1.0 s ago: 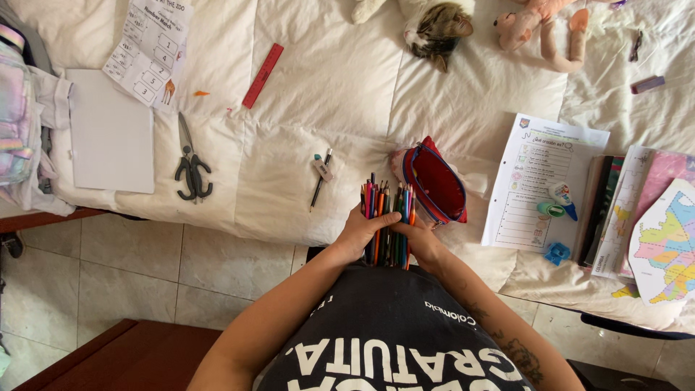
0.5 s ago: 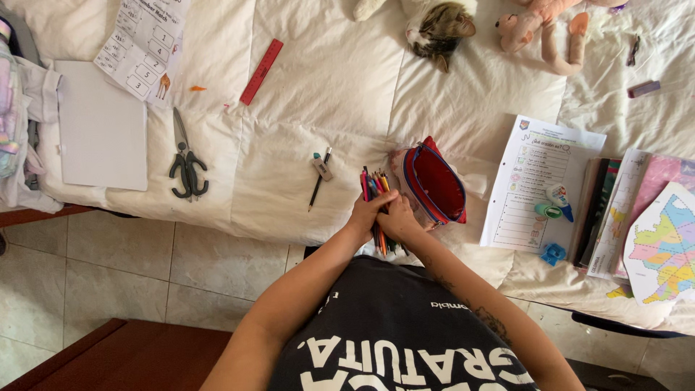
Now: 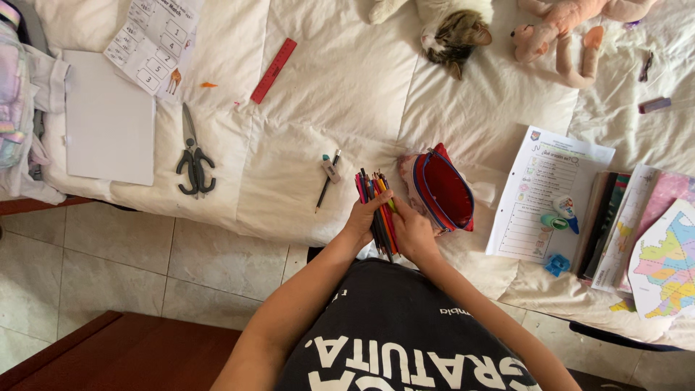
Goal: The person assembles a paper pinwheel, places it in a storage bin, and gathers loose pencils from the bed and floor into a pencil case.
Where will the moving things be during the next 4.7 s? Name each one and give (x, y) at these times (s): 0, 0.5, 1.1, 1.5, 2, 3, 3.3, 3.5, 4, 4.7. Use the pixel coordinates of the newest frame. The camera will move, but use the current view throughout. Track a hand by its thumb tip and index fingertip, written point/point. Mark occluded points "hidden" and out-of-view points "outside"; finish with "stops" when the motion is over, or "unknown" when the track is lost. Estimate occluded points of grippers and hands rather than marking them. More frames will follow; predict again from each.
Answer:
bundle of colored pencils: (379, 214) (386, 208) (385, 201) (367, 211) (320, 253) (297, 297) (279, 295) (240, 302) outside outside
red pencil case with blue zipper: (439, 189) (439, 189) (439, 189) (432, 186) (414, 193) (418, 208) (418, 208) (418, 208) hidden hidden
small lime green highlighter: (391, 203) (407, 198) (403, 196) (476, 157) (476, 157) (476, 157) (476, 157) (476, 157) hidden hidden
reddish-brown pencil: hidden hidden hidden hidden hidden (425, 189) (393, 179) (352, 190) outside hidden
left hand: (388, 192)/(387, 193) (397, 189)/(397, 186) (393, 181)/(396, 180) (375, 199)/(379, 193) (322, 239)/(330, 232) (296, 283)/(303, 273) (273, 279)/(278, 267) (228, 286)/(233, 267) outside outside
right hand: (394, 213)/(396, 196) (404, 204)/(411, 193) (407, 202)/(411, 194) (435, 196)/(441, 182) (404, 208)/(421, 190) (434, 181)/(439, 174) (410, 159)/(412, 150) (359, 170)/(361, 161) outside outside

